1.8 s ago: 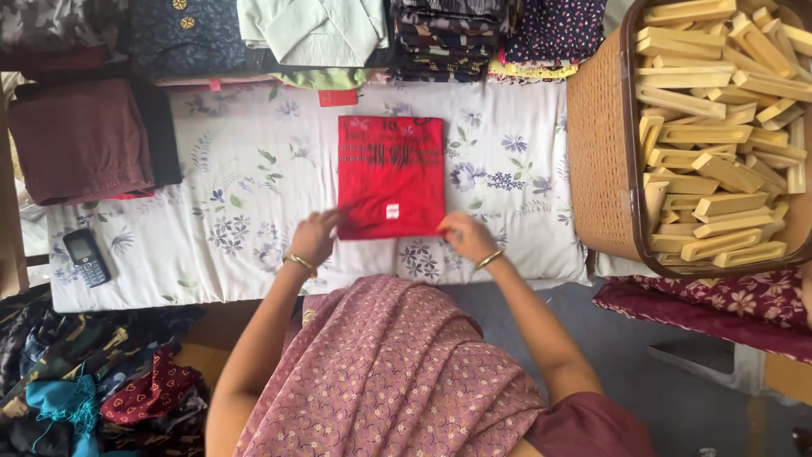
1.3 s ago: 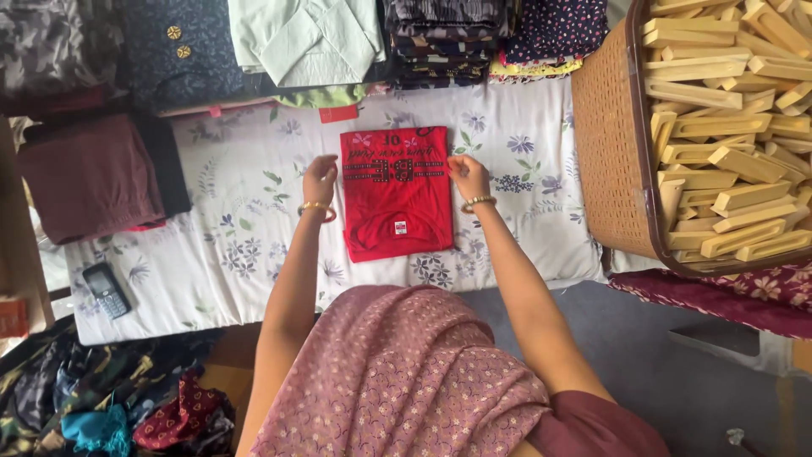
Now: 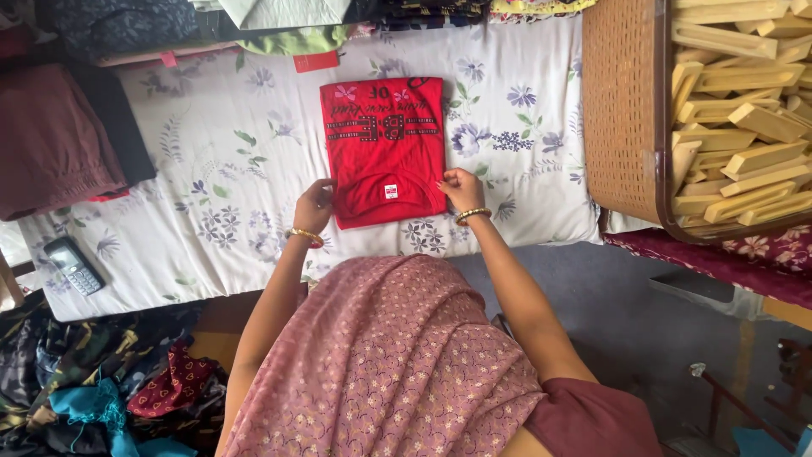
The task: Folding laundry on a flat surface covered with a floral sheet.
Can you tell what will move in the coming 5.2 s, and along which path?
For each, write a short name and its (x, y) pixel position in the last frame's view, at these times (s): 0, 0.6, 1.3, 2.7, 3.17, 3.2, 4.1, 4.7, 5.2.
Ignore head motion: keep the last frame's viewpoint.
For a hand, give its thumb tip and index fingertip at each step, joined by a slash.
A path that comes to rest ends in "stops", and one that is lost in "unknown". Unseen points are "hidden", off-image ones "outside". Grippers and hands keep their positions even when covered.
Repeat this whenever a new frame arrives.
left hand: (329, 206)/(334, 183) (330, 202)/(333, 175) (328, 199)/(335, 173) (331, 193)/(332, 174) (342, 208)/(325, 198) (343, 208)/(325, 198) (346, 213)/(330, 193) (376, 192)/(379, 171) (343, 178)/(332, 150)
right hand: (441, 183)/(444, 176) (439, 187)/(439, 175) (442, 183)/(440, 176) (443, 182)/(442, 169) (435, 197)/(445, 186) (436, 196)/(445, 186) (443, 190)/(444, 191) (396, 197)/(402, 164) (431, 169)/(443, 138)

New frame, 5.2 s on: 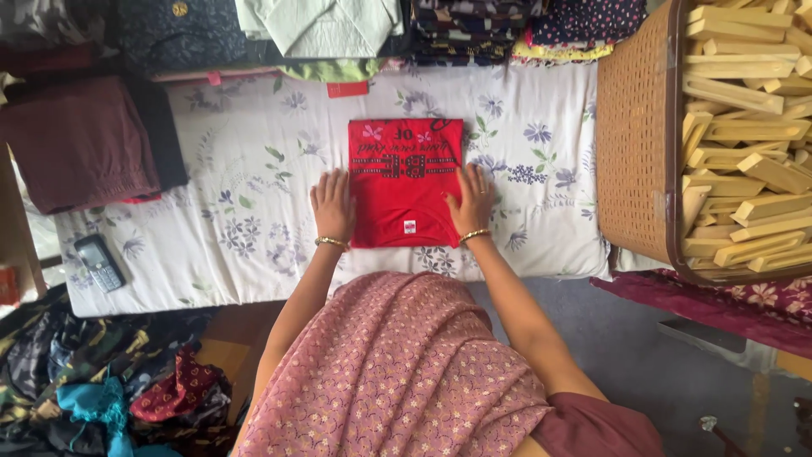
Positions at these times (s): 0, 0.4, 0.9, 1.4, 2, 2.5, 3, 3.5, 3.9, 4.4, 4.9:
red printed T-shirt: (406, 183) (410, 186) (411, 182) (414, 183) (405, 183) (405, 184) (418, 208) (373, 40) outside outside outside
left hand: (358, 198)/(350, 170) (362, 134)/(351, 117) (368, 133)/(361, 107) (394, 156)/(383, 119) (360, 231)/(347, 198) (366, 218)/(354, 206) (371, 232)/(370, 194) (300, 62)/(302, 8) (316, 4)/outside (312, 39)/outside (352, 254)/(360, 228)
right hand: (443, 194)/(456, 166) (458, 129)/(471, 116) (441, 134)/(446, 110) (437, 154)/(447, 119) (451, 233)/(456, 207) (447, 224)/(455, 193) (474, 228)/(459, 189) (450, 51)/outside outside (444, 31)/(437, 8) (437, 208)/(439, 175)

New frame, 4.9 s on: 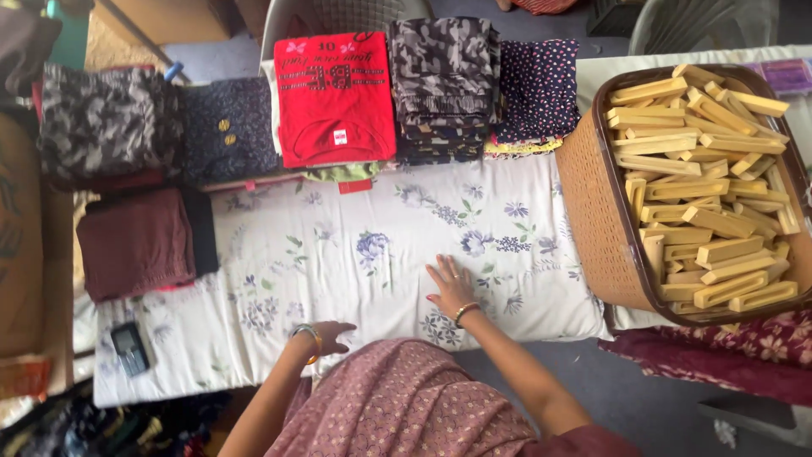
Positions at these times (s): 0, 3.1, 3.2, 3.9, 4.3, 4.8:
navy checked sleeveless dress: hidden hidden hidden hidden (249, 216) (329, 241)
left hand: (345, 346)/(352, 320) outside outside outside (180, 109)/(180, 151) (184, 177)/(175, 175)
right hand: (426, 296)/(424, 265) (336, 269)/(324, 233) (335, 270)/(324, 234) (349, 299)/(334, 272) (354, 293)/(367, 244) (474, 248)/(472, 234)

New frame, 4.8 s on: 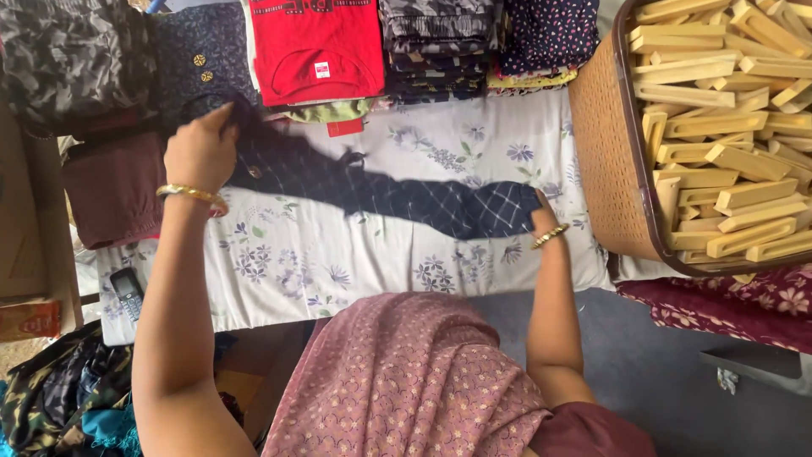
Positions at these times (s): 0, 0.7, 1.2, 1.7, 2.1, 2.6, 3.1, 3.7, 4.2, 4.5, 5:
navy checked sleeveless dress: (374, 190) (400, 158) (405, 175) (403, 231) (399, 197) (399, 193) (388, 204) (388, 206) (389, 209) (386, 214) (382, 209)
left hand: (234, 119)/(223, 117) (338, 209)/(302, 187) (283, 198)/(278, 181) (232, 196)/(215, 178) (300, 207)/(287, 197) (303, 223)/(277, 210) (260, 253)/(244, 237) (291, 163)/(295, 137) (274, 167)/(274, 164) (273, 166)/(273, 162) (277, 186)/(276, 156)
right hand: (520, 200)/(518, 186) (469, 214)/(477, 184) (556, 162)/(552, 161) (584, 140)/(583, 135) (462, 194)/(470, 171) (469, 258)/(462, 251) (469, 262)/(461, 259) (475, 149)/(475, 129) (493, 118)/(496, 110) (505, 158)/(504, 152) (494, 183)/(499, 180)

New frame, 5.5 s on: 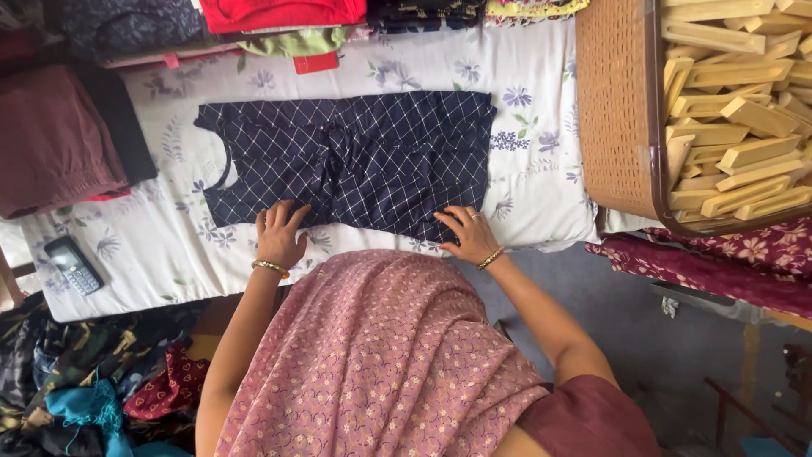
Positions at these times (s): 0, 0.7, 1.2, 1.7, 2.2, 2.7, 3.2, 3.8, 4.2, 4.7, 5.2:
navy checked sleeveless dress: (345, 163) (352, 135) (356, 138) (357, 139) (354, 141) (360, 147) (357, 144) (352, 141) (349, 139) (347, 144) (349, 147)
left hand: (301, 233)/(307, 205) (254, 155)/(253, 139) (251, 167)/(250, 158) (240, 177)/(230, 161) (237, 184)/(221, 177) (237, 194)/(224, 181) (238, 209)/(226, 189) (334, 179)/(341, 160) (350, 198)/(344, 161) (364, 219)/(355, 178) (350, 203)/(347, 167)
right hand: (441, 240)/(439, 214) (478, 96)/(479, 90) (475, 160)/(466, 157) (461, 143)/(489, 117) (456, 156)/(458, 140) (450, 184)/(457, 174) (455, 187)/(458, 185) (359, 197)/(354, 183) (353, 158)/(344, 149) (330, 113)/(325, 109) (335, 120)/(325, 107)

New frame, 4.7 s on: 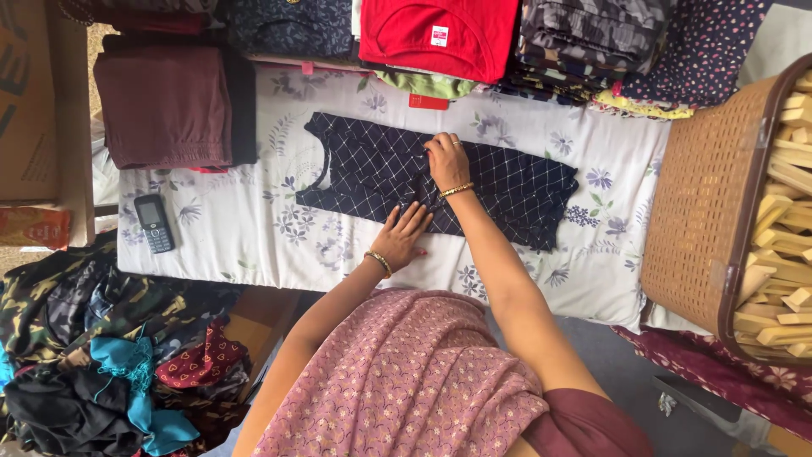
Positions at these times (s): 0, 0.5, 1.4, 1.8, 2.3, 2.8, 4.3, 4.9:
navy checked sleeveless dress: (434, 180) (436, 185) (436, 185) (440, 189) (442, 188) (436, 189) (417, 180) (374, 169)
left hand: (426, 252)/(430, 213) (419, 235)/(428, 202) (359, 202)/(357, 194) (356, 205)/(356, 194) (474, 232)/(491, 207) (487, 234)/(505, 210) (453, 213)/(434, 182) (381, 214)/(384, 204)
right hand: (429, 149)/(426, 145) (431, 156)/(426, 142) (417, 220)/(423, 218) (419, 220)/(427, 209) (534, 214)/(555, 210) (537, 209)/(567, 191) (478, 179)/(467, 166) (395, 127)/(395, 120)

